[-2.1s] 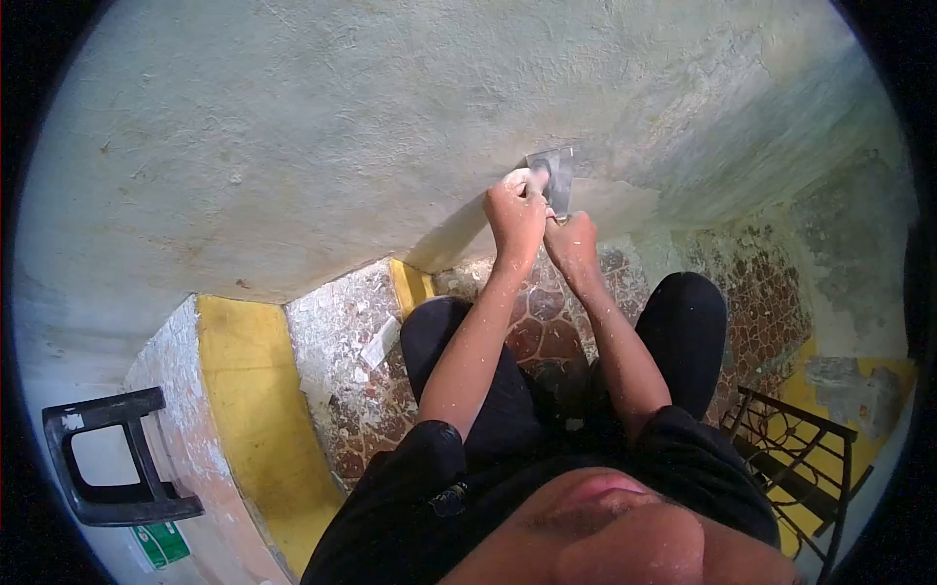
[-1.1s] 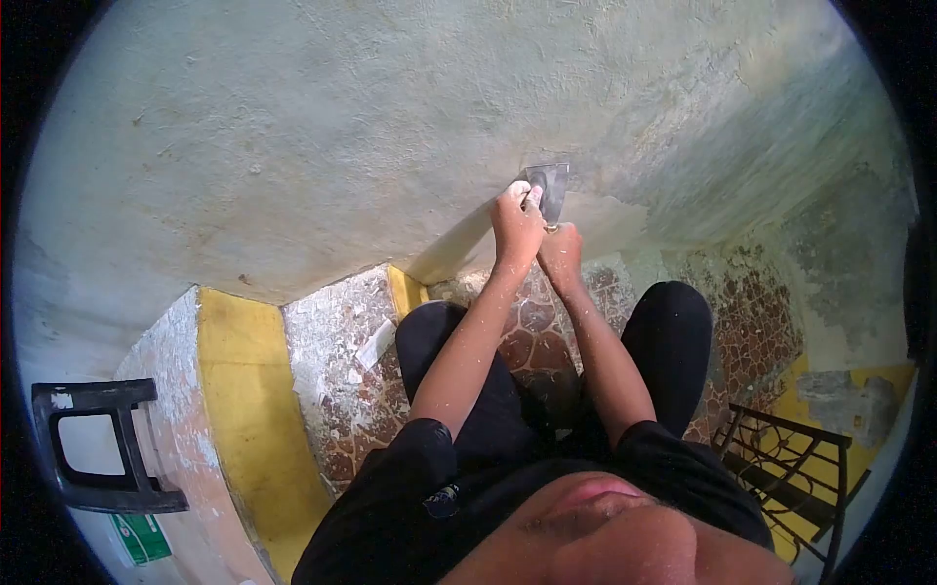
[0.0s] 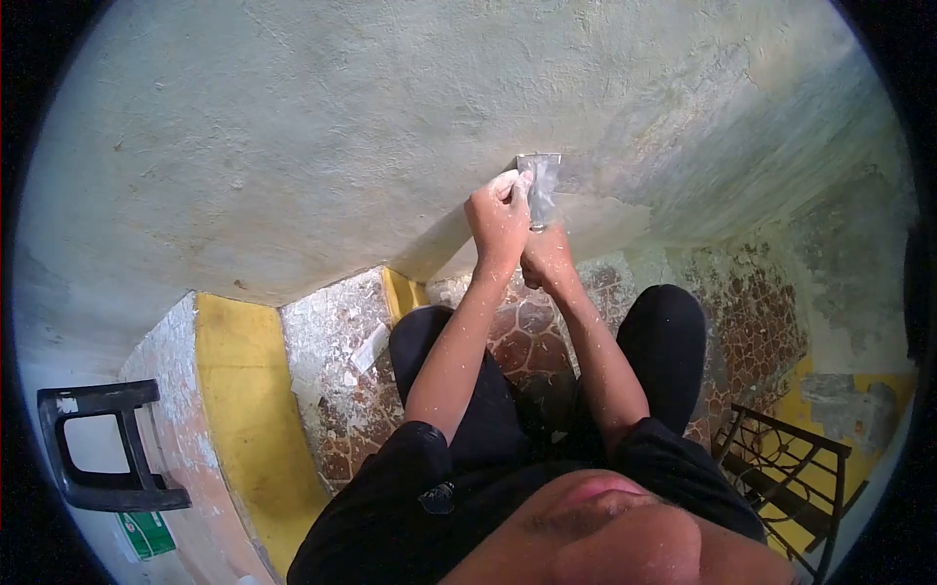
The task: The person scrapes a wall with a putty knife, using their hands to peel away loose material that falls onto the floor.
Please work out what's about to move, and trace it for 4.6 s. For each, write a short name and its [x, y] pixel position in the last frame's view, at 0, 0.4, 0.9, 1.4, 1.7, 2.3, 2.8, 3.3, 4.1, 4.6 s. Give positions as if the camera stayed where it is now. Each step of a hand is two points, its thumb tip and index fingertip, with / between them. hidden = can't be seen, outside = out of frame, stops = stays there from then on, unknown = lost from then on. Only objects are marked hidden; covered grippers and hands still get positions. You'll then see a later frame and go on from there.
left hand: [524, 175]/[524, 179] [535, 184]/[531, 189] [536, 190]/[532, 191] [544, 173]/[539, 182] [538, 187]/[533, 192] stops

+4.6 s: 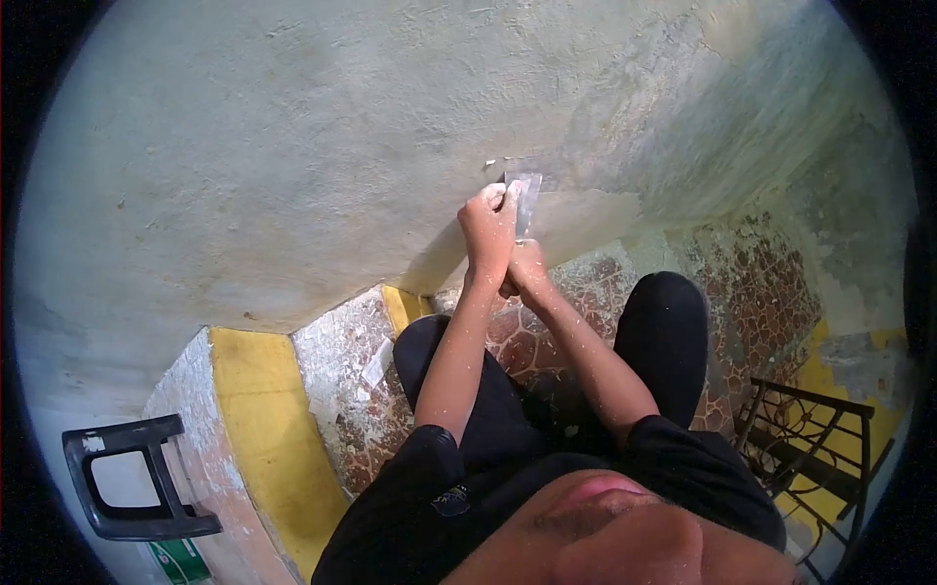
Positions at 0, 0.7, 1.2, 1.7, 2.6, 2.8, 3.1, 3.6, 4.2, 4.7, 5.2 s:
metal putty knife with yellow handle: [523, 219] [546, 175] [565, 198] [526, 206] [532, 180] [523, 188] [511, 205] [358, 235] [329, 258] [351, 265] [357, 261]
left hand: [515, 186]/[509, 194] [546, 148]/[538, 156] [530, 163]/[544, 183] [497, 167]/[514, 177] [506, 158]/[504, 172] [501, 183]/[495, 197] [466, 208]/[470, 221] [307, 221]/[332, 228] [287, 254]/[305, 255] [372, 279]/[339, 291] [367, 273]/[361, 278]
right hand: [494, 234]/[499, 259] [503, 205]/[502, 208] [559, 237]/[574, 254] [511, 238]/[525, 252] [480, 231]/[495, 239] [490, 234]/[506, 241] [486, 250]/[499, 260] [379, 258]/[382, 267] [345, 277]/[365, 284] [391, 288]/[398, 277] [395, 295]/[406, 286]

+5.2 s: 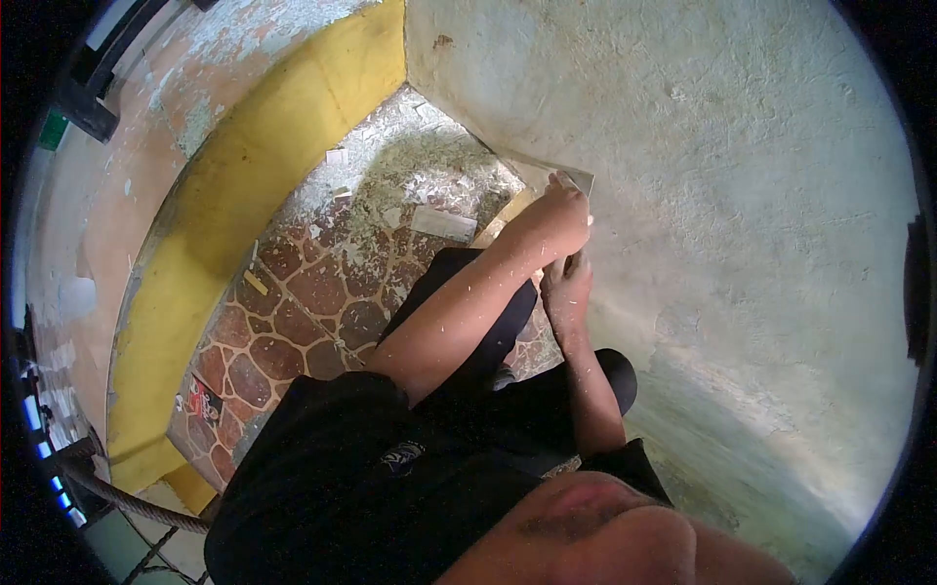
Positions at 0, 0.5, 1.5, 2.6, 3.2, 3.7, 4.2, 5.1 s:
metal putty knife with yellow handle: [581, 192] [578, 186] [542, 146] [586, 224] [591, 230] [607, 223] [600, 219] [607, 233]
left hand: [588, 223]/[563, 200] [574, 236]/[562, 191] [575, 206]/[521, 148] [589, 203]/[582, 206] [593, 193]/[571, 177] [605, 181]/[598, 190] [597, 178]/[599, 188] [608, 196]/[597, 208]
right hand: [556, 244]/[560, 245] [529, 242]/[536, 230] [517, 167]/[531, 159] [592, 247]/[589, 252] [581, 246]/[579, 259] [593, 235]/[594, 249] [583, 232]/[586, 235] [596, 249]/[595, 259]

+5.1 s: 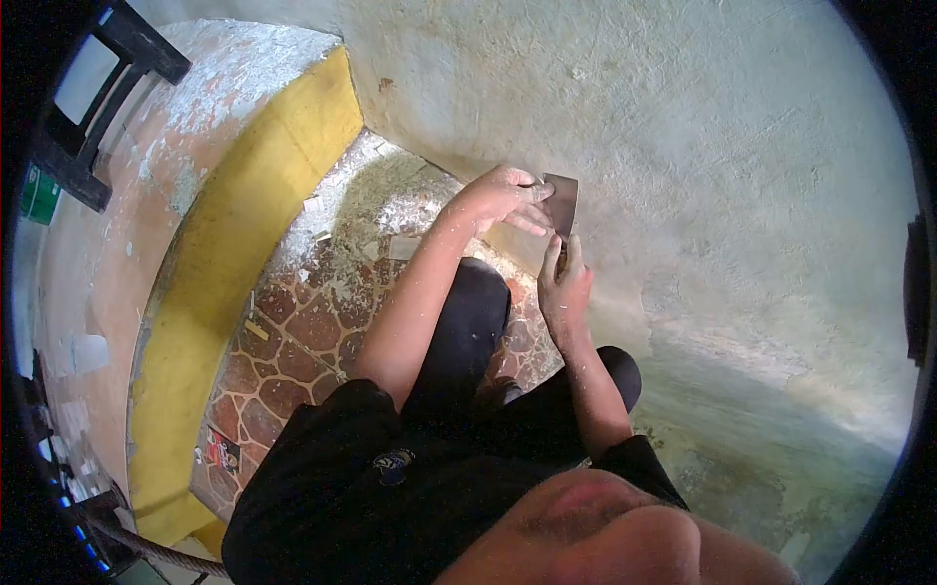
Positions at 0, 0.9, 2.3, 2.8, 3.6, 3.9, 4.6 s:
metal putty knife with yellow handle: [562, 221] [548, 207] [559, 220] [534, 195] [563, 231] [559, 227] [515, 184]
left hand: [553, 186]/[549, 201] [539, 171]/[537, 187] [551, 179]/[546, 197] [521, 157]/[519, 175] [553, 195]/[546, 213] [555, 195]/[547, 211] [505, 153]/[500, 168]
right hand: [554, 238]/[557, 249] [536, 224]/[539, 224] [551, 239]/[555, 245] [526, 213]/[530, 217] [559, 248]/[560, 258] [554, 245]/[555, 253] [510, 200]/[508, 208]

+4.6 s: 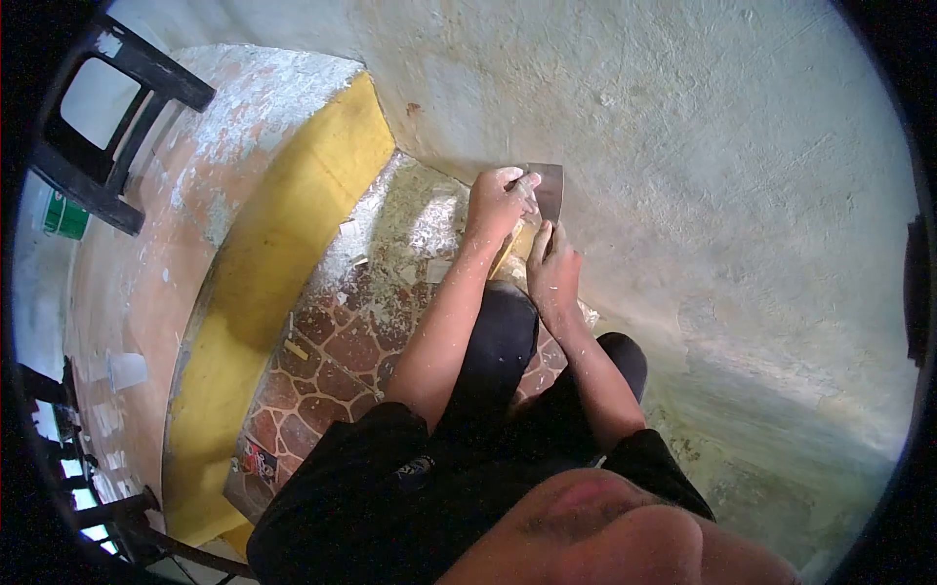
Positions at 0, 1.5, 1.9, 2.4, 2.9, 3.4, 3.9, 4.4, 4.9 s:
metal putty knife with yellow handle: [549, 209] [656, 321] [685, 323] [686, 325] [725, 362] [671, 329] [675, 331] [695, 321] [699, 342]
left hand: [537, 178]/[533, 193] [675, 308]/[658, 313] [698, 314]/[684, 320] [702, 316]/[686, 325] [715, 330]/[714, 326] [701, 303]/[694, 316] [703, 313]/[697, 319] [713, 312]/[699, 323] [714, 333]/[702, 325]
right hand: [544, 226]/[542, 233] [626, 309]/[610, 319] [644, 313]/[631, 321] [647, 309]/[643, 315] [708, 355]/[690, 369] [638, 326]/[625, 341] [641, 323]/[627, 338] [637, 317]/[629, 325] [668, 344]/[658, 355]

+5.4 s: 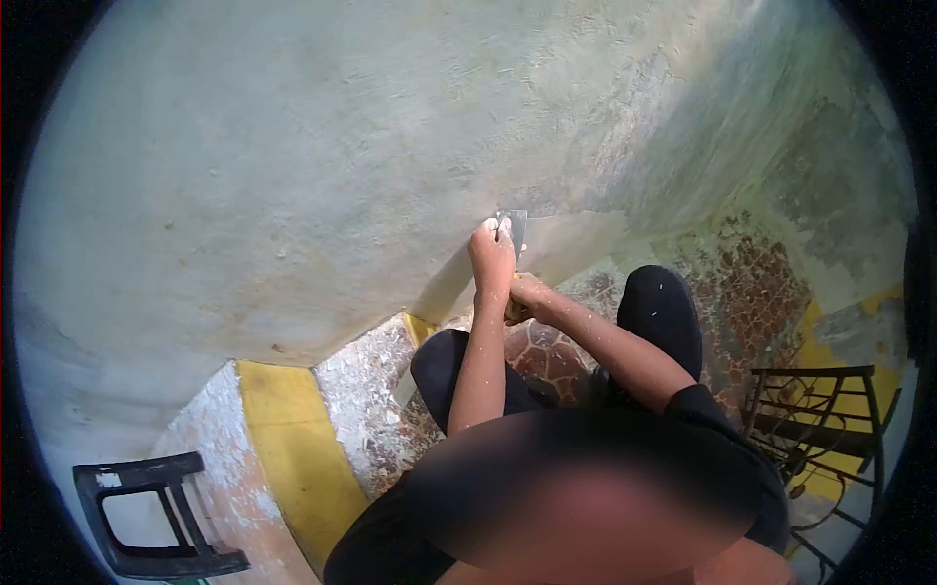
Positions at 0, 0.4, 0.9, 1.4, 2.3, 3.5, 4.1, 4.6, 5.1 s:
metal putty knife with yellow handle: [517, 250] [526, 228] [517, 233] [516, 221] [525, 207] [523, 237] [521, 215] [535, 197] [521, 219]
left hand: [511, 217]/[508, 233] [517, 214]/[509, 227] [527, 254]/[513, 238] [413, 392]/[403, 386] [462, 433]/[464, 440] [513, 212]/[508, 230] [508, 197]/[506, 212] [530, 188]/[522, 198] [512, 201]/[504, 216]
right hand: [495, 284]/[501, 296] [498, 262]/[502, 277] [491, 260]/[491, 271] [492, 240]/[495, 254] [503, 234]/[507, 252] [509, 261]/[516, 277] [494, 258]/[500, 275] [504, 237]/[498, 250] [492, 255]/[502, 273]

